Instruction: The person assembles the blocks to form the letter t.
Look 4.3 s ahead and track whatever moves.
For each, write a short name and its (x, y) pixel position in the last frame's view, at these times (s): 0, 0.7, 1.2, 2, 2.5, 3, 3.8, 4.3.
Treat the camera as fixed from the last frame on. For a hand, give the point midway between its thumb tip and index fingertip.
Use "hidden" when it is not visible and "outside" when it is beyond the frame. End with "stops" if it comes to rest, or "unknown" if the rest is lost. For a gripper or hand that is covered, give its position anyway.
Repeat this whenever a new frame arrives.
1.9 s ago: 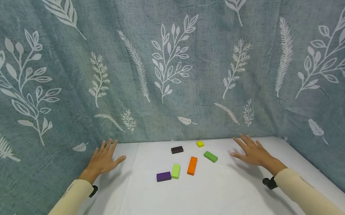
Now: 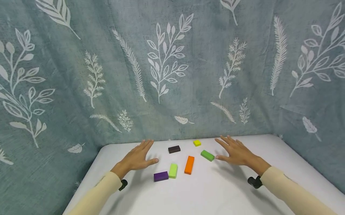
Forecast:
left hand: (160, 148) (171, 149) (179, 151) unknown
right hand: (217, 146) (213, 146) (210, 147) (208, 150) (211, 154) stops

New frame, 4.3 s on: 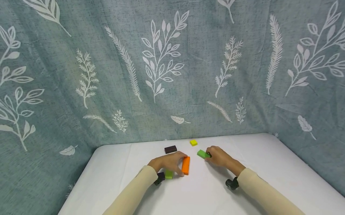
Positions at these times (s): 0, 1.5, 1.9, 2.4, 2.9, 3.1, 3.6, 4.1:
long orange block: (186, 165) (185, 178) (189, 192) (187, 198) (187, 198) (186, 196) stops
left hand: (190, 164) (189, 175) (192, 189) (190, 197) (189, 199) (189, 200) (188, 197) (188, 197)

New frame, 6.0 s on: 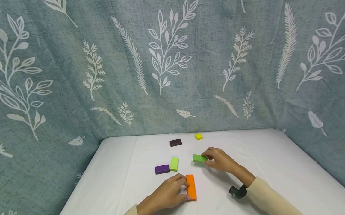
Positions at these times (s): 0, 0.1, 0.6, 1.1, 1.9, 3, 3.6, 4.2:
green block: (200, 158) (199, 160) (197, 167) (196, 172) stops
left hand: (193, 189) (193, 188) (193, 189) (193, 189) (193, 188) (191, 181) (177, 170) (175, 164)
right hand: (206, 158) (205, 159) (202, 165) (202, 169) stops

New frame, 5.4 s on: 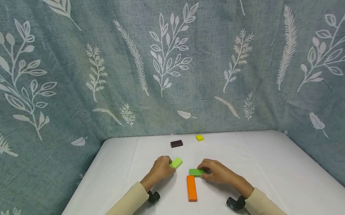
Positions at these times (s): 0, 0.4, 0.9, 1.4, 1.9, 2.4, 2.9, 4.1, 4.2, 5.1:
light lime block: (176, 163) (178, 166) (180, 170) (182, 171) stops
left hand: (177, 164) (178, 165) (179, 169) (182, 169) stops

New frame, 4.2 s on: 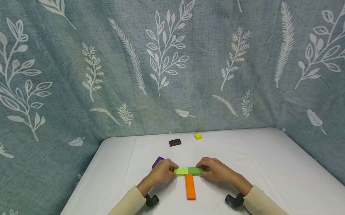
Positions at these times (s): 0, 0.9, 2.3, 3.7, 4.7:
left hand: (181, 170) (181, 170) (159, 158) (163, 160) (162, 160)

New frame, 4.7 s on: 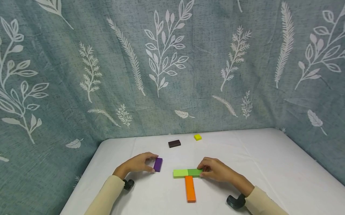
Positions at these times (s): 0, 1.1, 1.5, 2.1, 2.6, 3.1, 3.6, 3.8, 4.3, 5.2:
purple block: (158, 165) (164, 160) (171, 155) (183, 156) (186, 160) (187, 162) stops
left hand: (161, 161) (167, 157) (173, 153) (186, 153) (189, 157) (189, 160) stops

